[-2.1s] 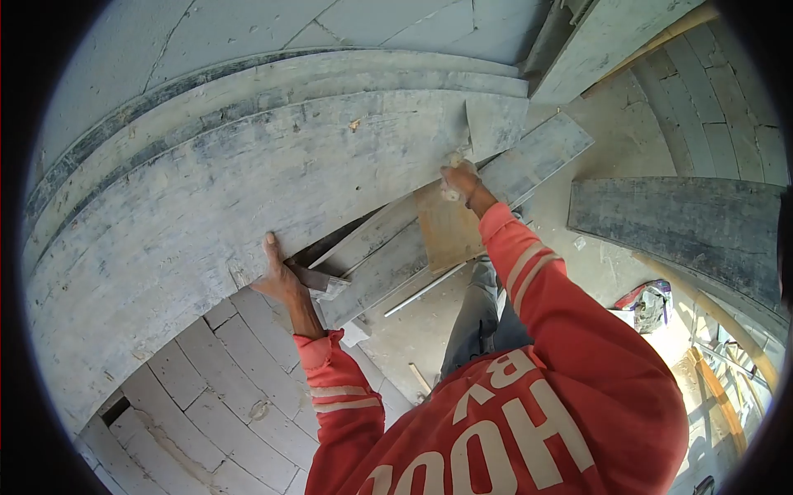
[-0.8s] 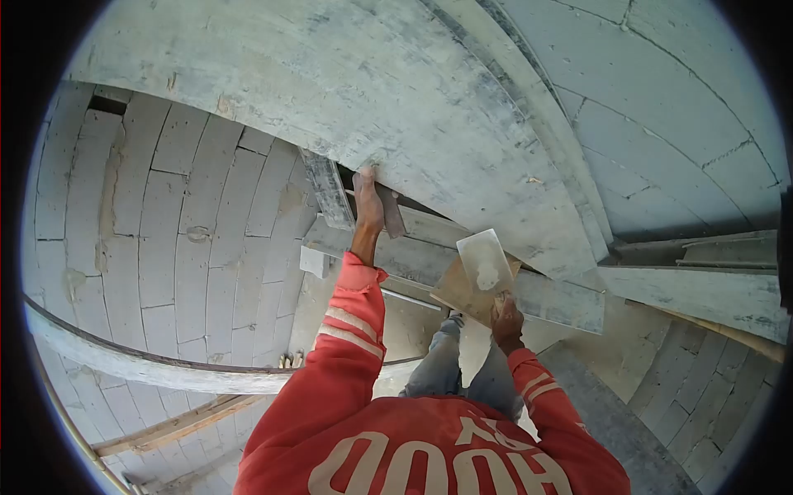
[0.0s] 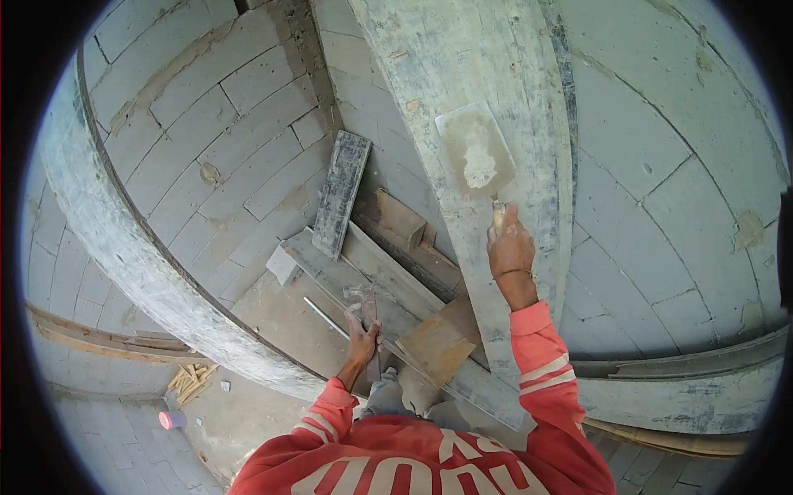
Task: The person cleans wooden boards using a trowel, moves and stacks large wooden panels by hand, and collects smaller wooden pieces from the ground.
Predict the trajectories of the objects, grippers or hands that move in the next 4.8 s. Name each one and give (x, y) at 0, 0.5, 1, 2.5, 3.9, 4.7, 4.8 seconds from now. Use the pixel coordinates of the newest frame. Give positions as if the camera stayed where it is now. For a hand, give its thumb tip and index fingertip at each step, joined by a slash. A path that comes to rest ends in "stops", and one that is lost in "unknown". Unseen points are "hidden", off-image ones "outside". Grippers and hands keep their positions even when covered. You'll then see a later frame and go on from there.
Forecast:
steel trowel: (477, 156) (454, 55) (417, 331) hidden hidden hidden hidden
claw hammer: (369, 322) (372, 409) (323, 447) (347, 444) hidden hidden hidden
long blue-grey wooden panel: (136, 260) (136, 260) (136, 260) (136, 260) (94, 182) (142, 360) (144, 369)
left hand: (379, 323)/(364, 311) (386, 412)/(378, 410) (337, 450)/(332, 446) (358, 442)/(357, 444) (174, 354)/(178, 346) (115, 415)/(114, 363) (126, 432)/(109, 362)
right hand: (495, 232)/(511, 211) (501, 132)/(512, 103) (433, 373)/(442, 362) (409, 415)/(414, 414) (269, 373)/(291, 343) (276, 484)/(298, 478) outside

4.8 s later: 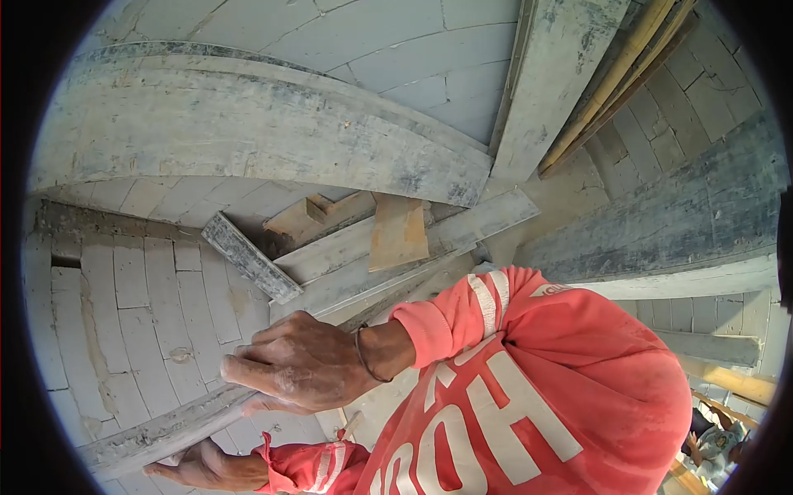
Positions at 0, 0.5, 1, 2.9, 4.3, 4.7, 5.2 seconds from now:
long blue-grey wooden panel: (174, 431) (254, 225) (152, 222) (229, 81) (224, 145) (200, 132) (185, 144)
left hand: (153, 450)/(145, 435) (219, 273)/(224, 234) (379, 202)/(381, 187) (431, 137)/(424, 152) (209, 164)/(206, 168) (204, 171)/(212, 166) (203, 175)/(209, 172)
right hand: (262, 410)/(249, 372) (435, 160)/(442, 127) (512, 149)/(509, 133) (532, 130)/(525, 121) (268, 108)/(270, 77) (265, 113)/(281, 81) (269, 63)/(282, 51)

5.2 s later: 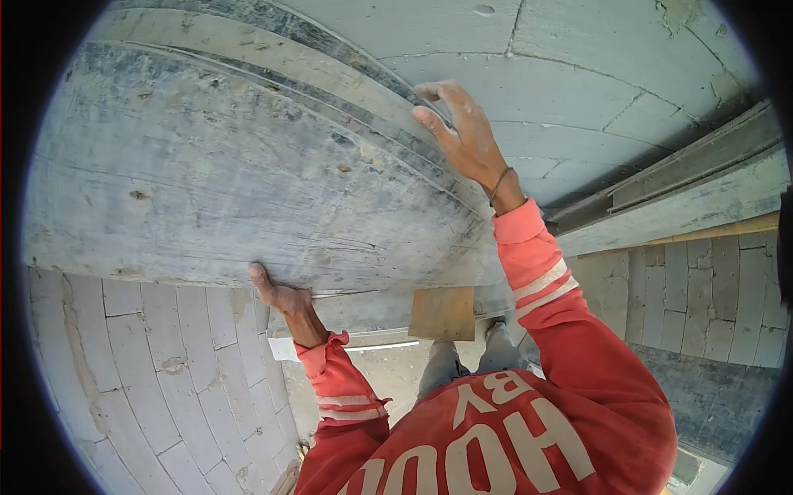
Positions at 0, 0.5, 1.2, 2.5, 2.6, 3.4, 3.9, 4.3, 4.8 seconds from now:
long blue-grey wooden panel: (211, 179) (176, 159) (124, 92) (289, 135) (291, 151) (391, 140) (365, 139) (374, 160) (374, 151)
small tan plywood piece: (442, 314) (442, 314) (442, 314) (442, 314) (442, 314) (431, 289) (334, 252) stops
left hand: (249, 271)/(251, 241) (263, 264)/(260, 237) (254, 239)/(229, 227) (243, 220)/(206, 211) (233, 221)/(203, 209) (424, 326)/(419, 332) (287, 230)/(273, 214) (367, 247)/(363, 223) (365, 238)/(359, 215)
right hand: (410, 122)/(425, 93) (404, 108)/(417, 97) (418, 120)/(434, 98) (402, 151)/(441, 90) (395, 156)/(429, 92) (434, 109)/(449, 84) (419, 128)/(431, 94) (407, 143)/(421, 109) (412, 128)/(422, 103)

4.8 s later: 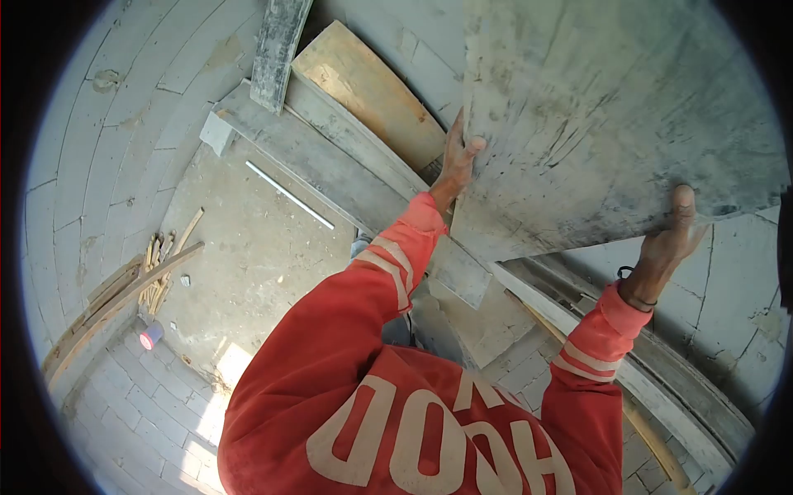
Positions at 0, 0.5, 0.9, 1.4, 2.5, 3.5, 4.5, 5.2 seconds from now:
long blue-grey wooden panel: (607, 118) outside (545, 75) (502, 163) hidden hidden hidden (381, 457)
left hand: (479, 142)/(471, 106) (434, 144)/(440, 120) (432, 145)/(429, 121) (448, 123)/(444, 104) outside (337, 390)/(345, 388) (294, 358)/(299, 349) (313, 363)/(316, 358)
right hand: (680, 187)/(680, 167) (642, 228)/(659, 191) (599, 247)/(636, 226) (480, 347)/(490, 349) (271, 365)/(268, 362) (236, 300)/(235, 297) (216, 413)/(215, 410) outside

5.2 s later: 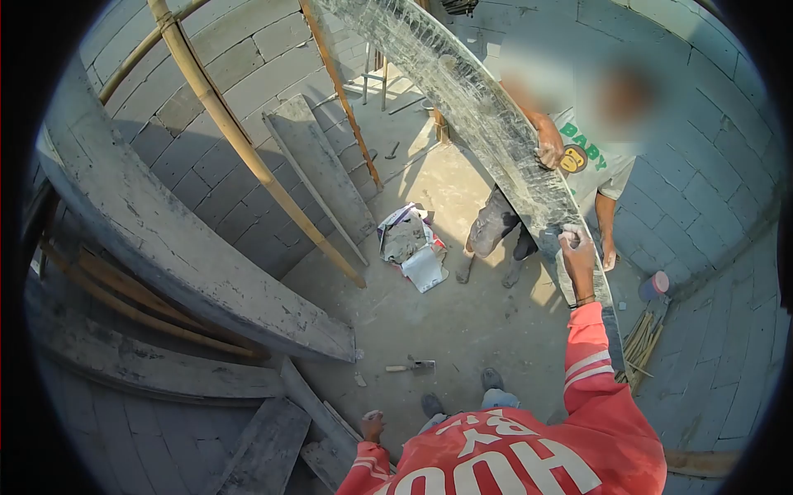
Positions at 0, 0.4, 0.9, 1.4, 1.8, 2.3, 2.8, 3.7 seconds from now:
long dark cement-stained board: (496, 136) (484, 110) (474, 93) (398, 74) (281, 66) (259, 315) (344, 463) (501, 466)
left hand: (381, 418)/(381, 416) (418, 385)/(417, 382) (463, 252)/(445, 239) unknown
right hand: (563, 238)/(568, 231) (573, 212)/(588, 193) (595, 231)/(599, 226) unknown

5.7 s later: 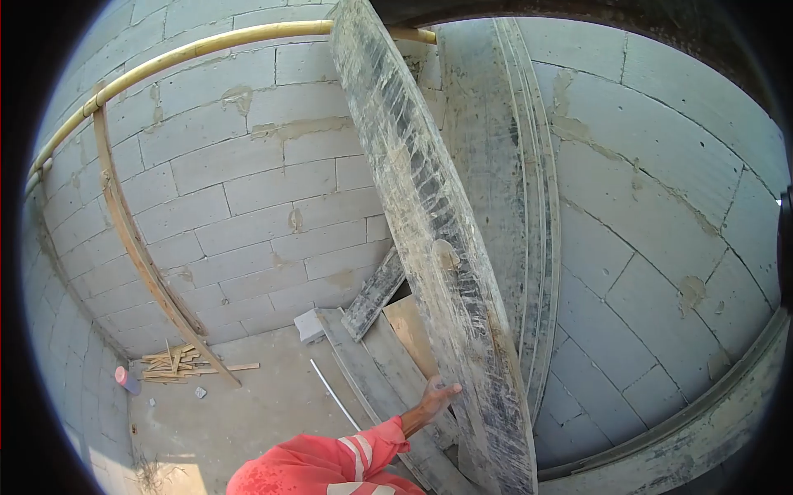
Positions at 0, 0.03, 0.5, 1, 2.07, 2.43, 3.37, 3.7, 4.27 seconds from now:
long dark cement-stained board: hidden hidden hidden (530, 251) (527, 309) (524, 331) (528, 307) stops

